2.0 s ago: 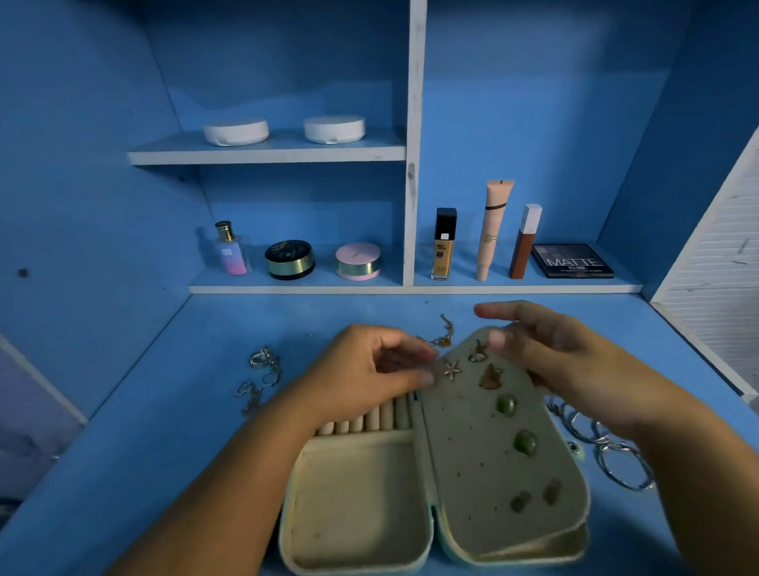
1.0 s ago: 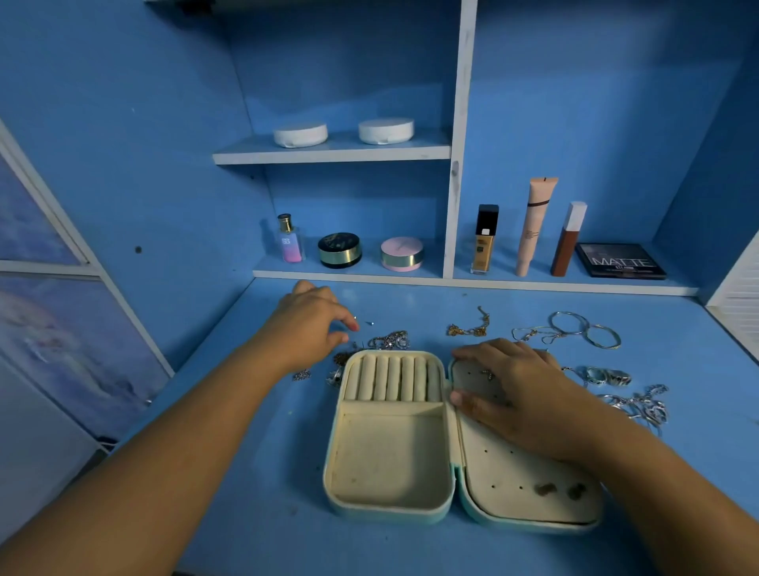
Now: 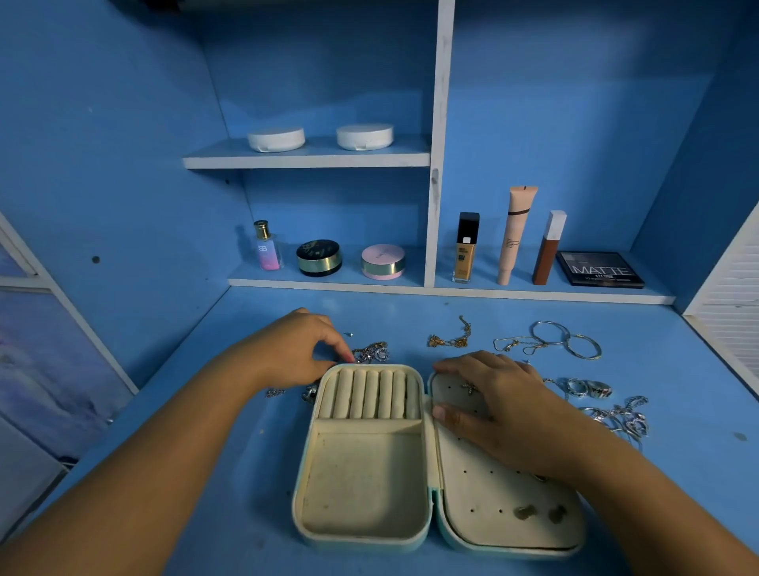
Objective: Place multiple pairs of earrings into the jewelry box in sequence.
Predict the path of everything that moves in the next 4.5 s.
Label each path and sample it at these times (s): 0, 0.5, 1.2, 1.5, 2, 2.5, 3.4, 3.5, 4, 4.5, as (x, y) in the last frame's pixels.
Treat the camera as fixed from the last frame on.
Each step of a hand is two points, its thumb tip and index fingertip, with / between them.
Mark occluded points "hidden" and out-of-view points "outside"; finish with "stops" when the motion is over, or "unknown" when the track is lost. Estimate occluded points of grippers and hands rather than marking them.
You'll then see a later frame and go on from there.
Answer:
small heart-shaped stud earring: hidden hidden hidden (325, 349) hidden hidden (482, 434) (485, 434) hidden hidden
left hand: (350, 368)/(356, 361) (334, 347)/(345, 344) (324, 344)/(322, 341) (325, 341)/(318, 345) (412, 393)/(409, 395) (459, 400)/(464, 398) (485, 422)/(491, 418) (488, 419)/(492, 417) (485, 426)/(491, 425) (488, 433)/(493, 420)
right hand: (432, 403)/(427, 356) (432, 404)/(426, 356) (497, 360)/(467, 345) (513, 360)/(494, 360) (504, 362)/(493, 358) (511, 353)/(493, 348) (509, 355)/(492, 352) (508, 355)/(491, 351) (506, 355)/(490, 350) (509, 344)/(495, 341)

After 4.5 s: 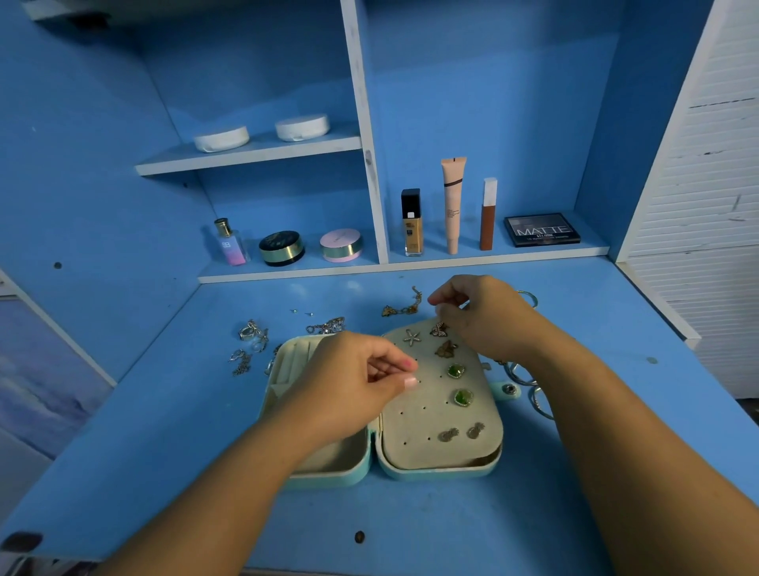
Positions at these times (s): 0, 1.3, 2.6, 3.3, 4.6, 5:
mint jewelry box with hinged earring panel: (378, 409) (373, 408) (367, 408) (380, 407) (376, 457) (371, 450)
small heart-shaped stud earring: hidden (389, 367) (397, 369) (418, 430) stops
left hand: (418, 378)/(420, 367) (393, 373)/(392, 312) (401, 373)/(396, 313) (248, 320)/(251, 309) (344, 449)/(334, 399) (359, 389)/(355, 359)
right hand: (441, 301)/(428, 300) (500, 290)/(481, 293) (415, 297)/(410, 336) (450, 374)/(455, 348) (460, 422)/(451, 378) (458, 403)/(456, 364)

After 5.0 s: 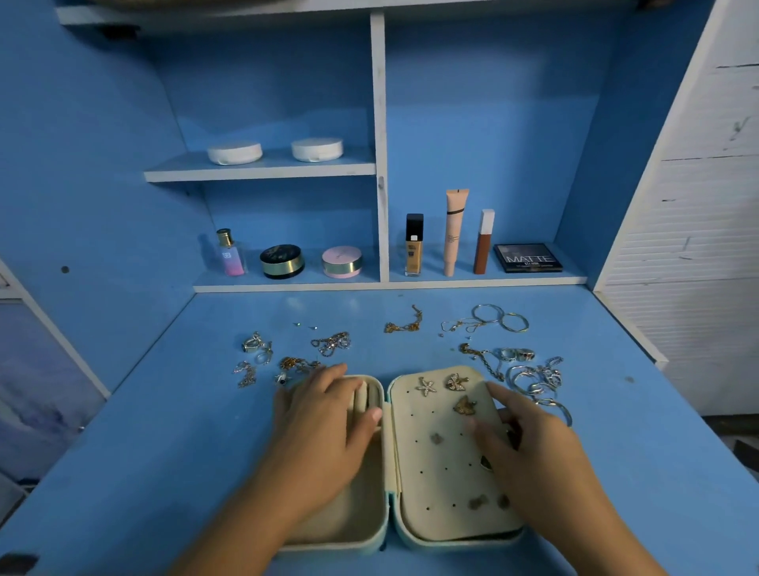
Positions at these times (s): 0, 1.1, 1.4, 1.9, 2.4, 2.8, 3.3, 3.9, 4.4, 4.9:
mint jewelry box with hinged earring panel: (390, 461) (385, 441) stops
left hand: (382, 402)/(369, 373) (376, 398)/(388, 344) (370, 389)/(383, 341) (372, 379)/(382, 343) (368, 385)/(380, 343) (378, 398)/(385, 334) (386, 403)/(382, 327) (387, 400)/(367, 284) (388, 402)/(377, 302) (388, 396)/(371, 301)
right hand: (471, 416)/(469, 380) (491, 329)/(475, 323) (451, 339)/(444, 332) (449, 337)/(446, 337) (441, 414)/(437, 416) (448, 407)/(434, 399) (439, 401)/(427, 405) (433, 411)/(422, 407) (435, 404)/(423, 406) (435, 401)/(424, 401)

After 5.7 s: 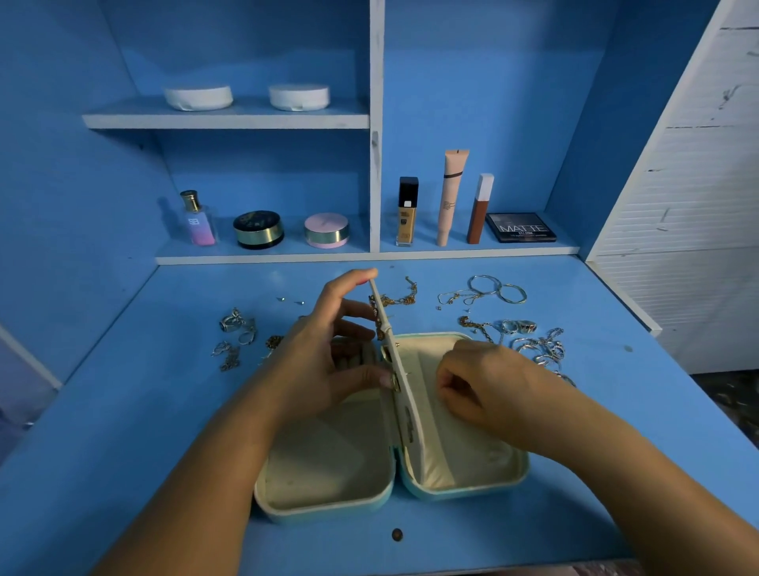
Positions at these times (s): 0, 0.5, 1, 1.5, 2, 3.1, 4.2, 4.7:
left hand: (397, 383)/(378, 272) (402, 377)/(376, 273) (400, 381)/(375, 270) (400, 381)/(377, 272) (399, 384)/(378, 272) (406, 385)/(385, 278) (307, 399)/(297, 363) (298, 327)/(311, 318)
right hand: (442, 381)/(443, 387) (408, 369)/(407, 379) (398, 373)/(395, 380) (401, 371)/(401, 384) (404, 368)/(401, 381) (449, 335)/(419, 307) (435, 436)/(428, 391) (431, 439)/(420, 401)

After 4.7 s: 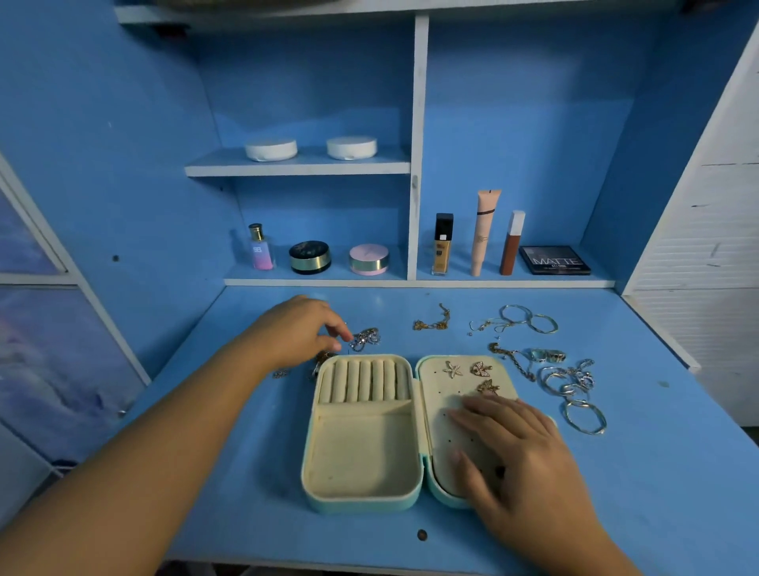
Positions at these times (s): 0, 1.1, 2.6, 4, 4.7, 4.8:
left hand: (341, 344)/(352, 337) (436, 383)/(444, 379) (448, 388)/(458, 377) (470, 434)/(481, 415) (472, 428)/(480, 429) (472, 431)/(482, 431)
right hand: (456, 450)/(447, 416) (523, 405)/(509, 389) (531, 388)/(524, 393) (534, 396)/(528, 397) stops

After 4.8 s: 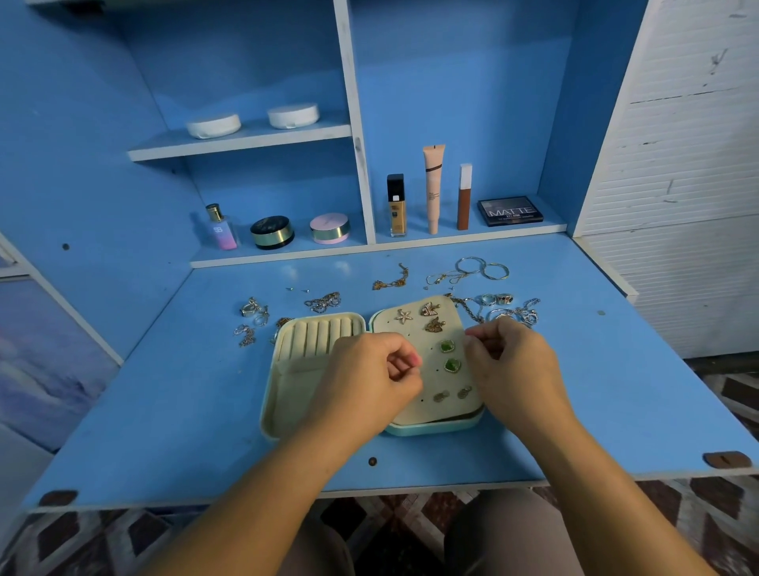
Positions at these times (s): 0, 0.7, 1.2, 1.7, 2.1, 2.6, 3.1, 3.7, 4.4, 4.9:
left hand: (415, 370)/(423, 368) (411, 370)/(424, 358) (421, 401)/(411, 368) (400, 402)/(386, 356) (369, 398)/(371, 374) stops
right hand: (470, 335)/(464, 335) (469, 332)/(464, 332) (467, 318)/(455, 320) (403, 338)/(392, 327) (457, 283)/(449, 281) (430, 282)/(429, 282) (431, 280)/(432, 276) (424, 268)/(426, 277) (376, 350)/(374, 359) (374, 348)/(372, 361)

